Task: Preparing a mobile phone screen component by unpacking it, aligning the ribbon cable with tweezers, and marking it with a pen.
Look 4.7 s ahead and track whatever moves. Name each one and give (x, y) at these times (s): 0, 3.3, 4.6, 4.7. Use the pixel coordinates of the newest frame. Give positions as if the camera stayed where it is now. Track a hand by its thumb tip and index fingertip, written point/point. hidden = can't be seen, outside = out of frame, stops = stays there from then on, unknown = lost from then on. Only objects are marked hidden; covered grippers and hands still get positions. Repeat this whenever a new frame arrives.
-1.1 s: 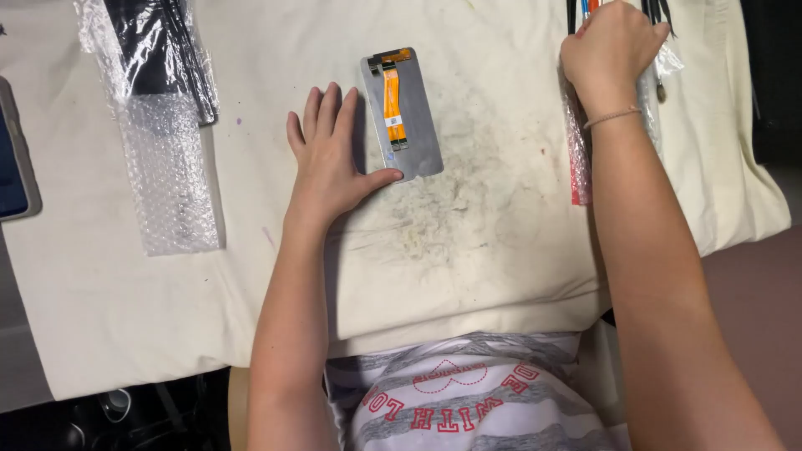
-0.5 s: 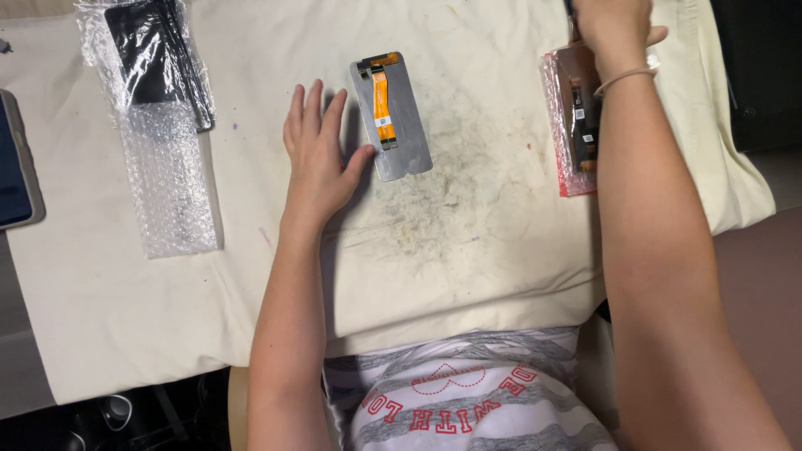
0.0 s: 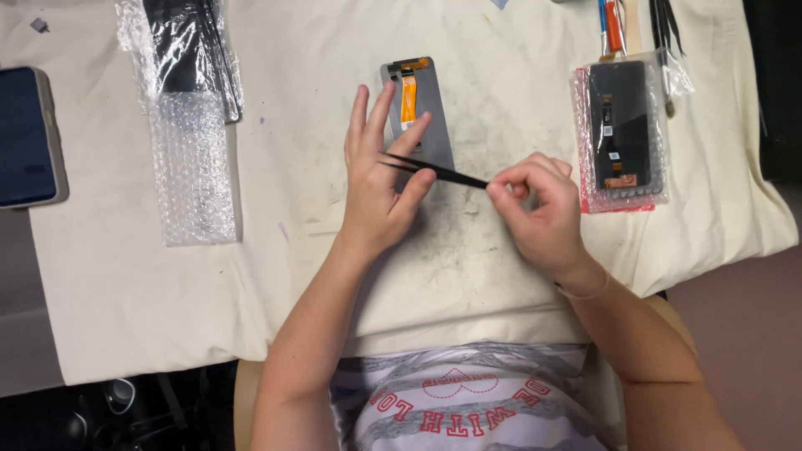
black tweezers: (436, 170) (375, 85) (365, 127) (369, 129)
black tweezers: (665, 23) hidden (453, 123) (453, 125)
left hand: (430, 169)/(430, 115) (366, 104)/(380, 106) (377, 124)/(380, 129) (379, 127)/(386, 130)

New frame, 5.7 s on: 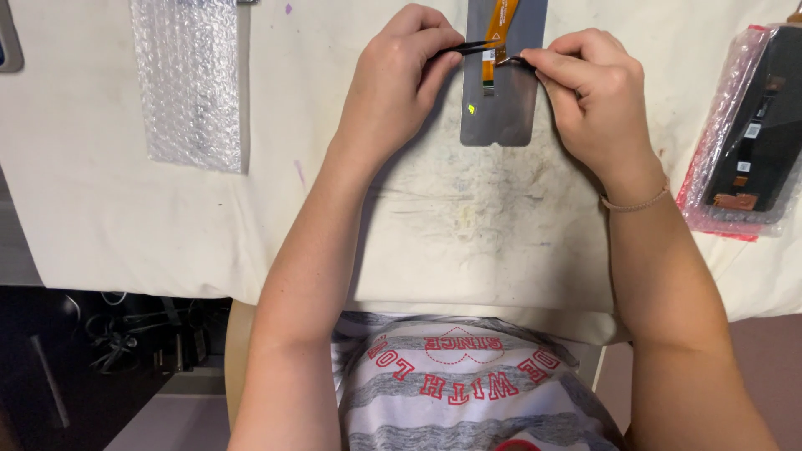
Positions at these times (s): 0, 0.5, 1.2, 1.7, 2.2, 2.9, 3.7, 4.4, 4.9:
black tweezers: (445, 51) (451, 64) (463, 56) (456, 56) (453, 81) (453, 73) (459, 81) (452, 87) (442, 94)
black tweezers: (549, 69) (548, 69) (545, 70) (548, 74) (548, 70) (548, 72) (565, 80) (667, 67) (594, 43)
left hand: (453, 52)/(465, 48) (459, 65)/(462, 65) (451, 64)/(462, 78) (442, 65)/(459, 42) (434, 83)/(461, 68) (415, 92)/(448, 75) (460, 85)/(468, 62) (494, 126)/(466, 103) (524, 149)/(482, 62)
right hand: (541, 60)/(523, 54) (542, 60)/(523, 55) (540, 62)/(522, 56) (541, 64)/(522, 57) (544, 63)/(524, 56) (543, 62)/(524, 55) (554, 71)/(538, 59) (636, 25)/(617, 34) (533, 33)/(548, 27)

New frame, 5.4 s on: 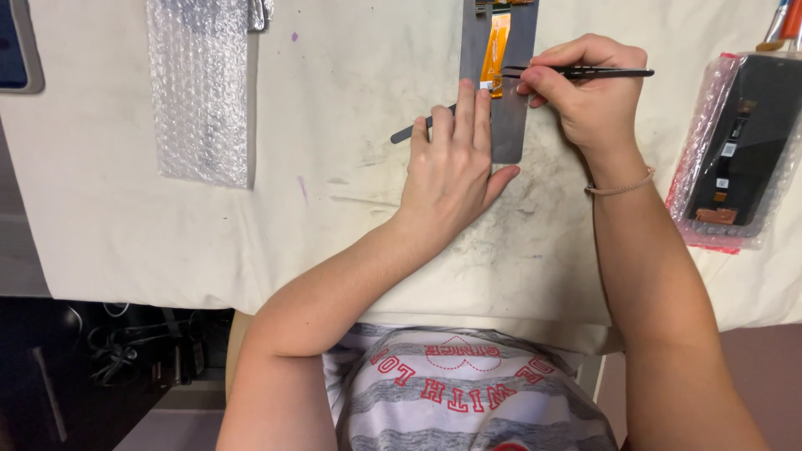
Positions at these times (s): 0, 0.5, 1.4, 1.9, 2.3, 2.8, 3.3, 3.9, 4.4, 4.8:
left hand: (517, 167)/(481, 90) (537, 196)/(480, 92) (530, 197)/(483, 90) stops

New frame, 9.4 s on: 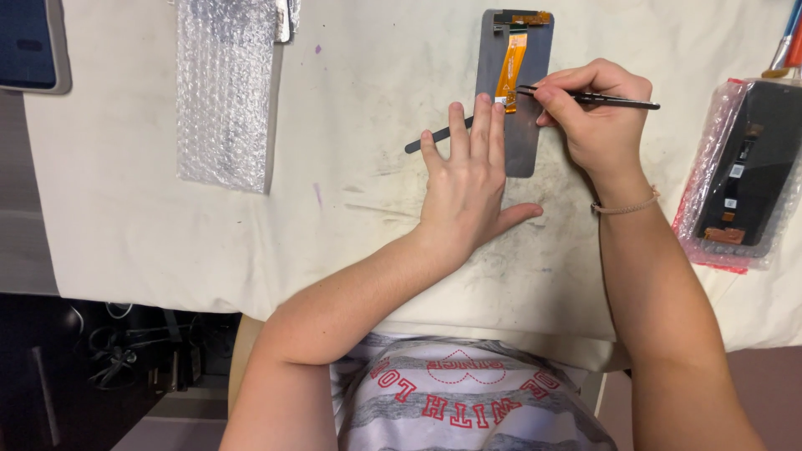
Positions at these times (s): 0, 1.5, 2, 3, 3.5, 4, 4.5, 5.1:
black tweezers: (449, 132) (449, 132) (449, 132) (460, 117) (460, 117) (455, 124) (442, 113) (448, 107)
black tweezers: (589, 98) (592, 99) (595, 100) (578, 120) (581, 116) (576, 109) (587, 90) (589, 89)
left hand: (541, 211)/(496, 105) (542, 211)/(496, 105) (528, 189)/(496, 105) (460, 116)/(477, 116) (465, 117)/(475, 120) (460, 125)/(469, 117) (459, 119)/(458, 109) (471, 107)/(474, 99)
right hand: (541, 82)/(547, 91) (541, 81)/(545, 91) (545, 80)/(553, 91) (542, 137)/(556, 123) (542, 137)/(558, 122) (540, 109)/(553, 113) (560, 80)/(560, 93) (562, 81)/(561, 92)

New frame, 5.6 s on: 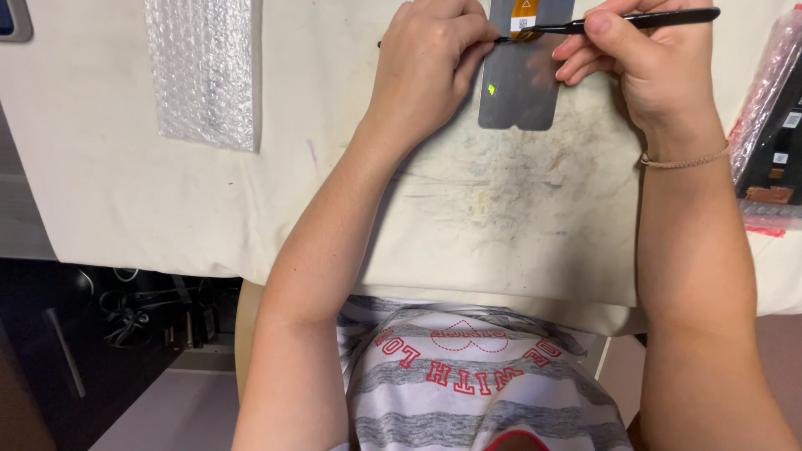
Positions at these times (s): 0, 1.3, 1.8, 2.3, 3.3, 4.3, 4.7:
grey phone screen with orange ribbon cable: (525, 34) (530, 19) (534, 15) (534, 22) (534, 33) (532, 29) (533, 26)
black tweezers: (445, 41) (458, 35) (478, 24) (457, 33) (453, 33) (463, 26) (463, 26)
black tweezers: (623, 21) (616, 29) (629, 18) (624, 24) (638, 26) (624, 27) (604, 46)
left hand: (486, 37)/(491, 45) (492, 25)/(494, 39) (481, 24)/(503, 29) (493, 41)/(506, 47) (489, 51)/(500, 42) (501, 90)/(517, 30) (503, 105)/(517, 35)
right hand: (587, 14)/(580, 31) (578, 15)/(593, 32) outside/(613, 6) (584, 2)/(592, 12) (595, 1)/(613, 14) (581, 4)/(590, 27) (547, 39)/(586, 32)

